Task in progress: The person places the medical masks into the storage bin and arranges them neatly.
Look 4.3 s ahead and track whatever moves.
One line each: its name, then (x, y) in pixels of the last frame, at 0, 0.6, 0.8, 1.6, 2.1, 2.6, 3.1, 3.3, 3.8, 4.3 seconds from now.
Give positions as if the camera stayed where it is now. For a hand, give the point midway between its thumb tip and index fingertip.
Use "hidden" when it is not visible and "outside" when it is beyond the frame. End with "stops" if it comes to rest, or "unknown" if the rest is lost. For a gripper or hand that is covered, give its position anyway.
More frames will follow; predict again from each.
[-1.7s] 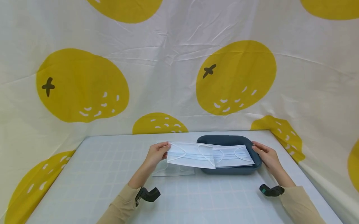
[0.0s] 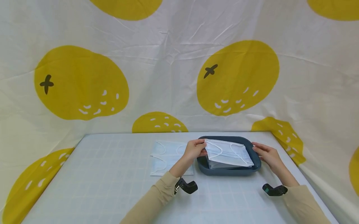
left hand: (207, 143) (211, 142) (213, 143) (213, 144) (209, 143) (201, 141) (194, 141) (189, 142) (177, 147) (165, 156)

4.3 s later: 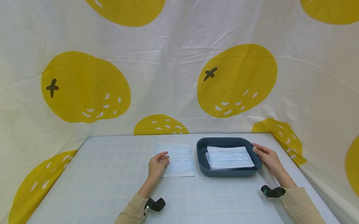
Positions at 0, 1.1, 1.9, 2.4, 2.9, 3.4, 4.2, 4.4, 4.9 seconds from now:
light blue medical mask: (174, 167) (174, 167) (173, 167) (174, 167) (172, 164) (173, 159) (178, 152) (179, 151) (183, 146)
left hand: (167, 157) (154, 160) (154, 162) (153, 161) (152, 158) (153, 152) (158, 144) (159, 142) (163, 138)

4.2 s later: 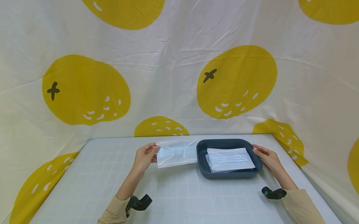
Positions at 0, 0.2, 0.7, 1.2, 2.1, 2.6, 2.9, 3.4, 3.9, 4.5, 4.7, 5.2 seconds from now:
light blue medical mask: (177, 154) (177, 153) (181, 147) (195, 147) (218, 147) (226, 149) (230, 149) (234, 153) (232, 155) (231, 157) stops
left hand: (158, 146) (159, 144) (163, 140) (177, 138) (202, 138) (210, 139) (214, 139) (218, 144) (215, 148) (212, 150) (210, 149) (205, 146)

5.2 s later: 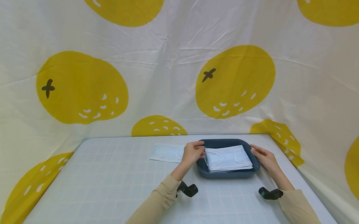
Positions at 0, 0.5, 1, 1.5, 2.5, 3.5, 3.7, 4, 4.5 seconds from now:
left hand: (204, 146) (196, 146) (179, 148) (158, 144) (148, 145) (154, 147) stops

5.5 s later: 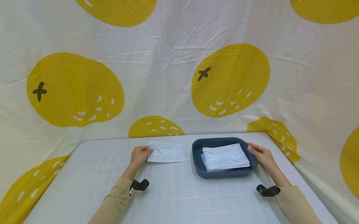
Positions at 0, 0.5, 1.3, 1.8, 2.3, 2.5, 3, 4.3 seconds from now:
light blue medical mask: (167, 152) (166, 150) (174, 139) (197, 143) (212, 145) (215, 147) (223, 149) (226, 155)
left hand: (148, 150) (146, 150) (154, 142) (176, 142) (192, 144) (197, 145) (205, 147) (208, 152)

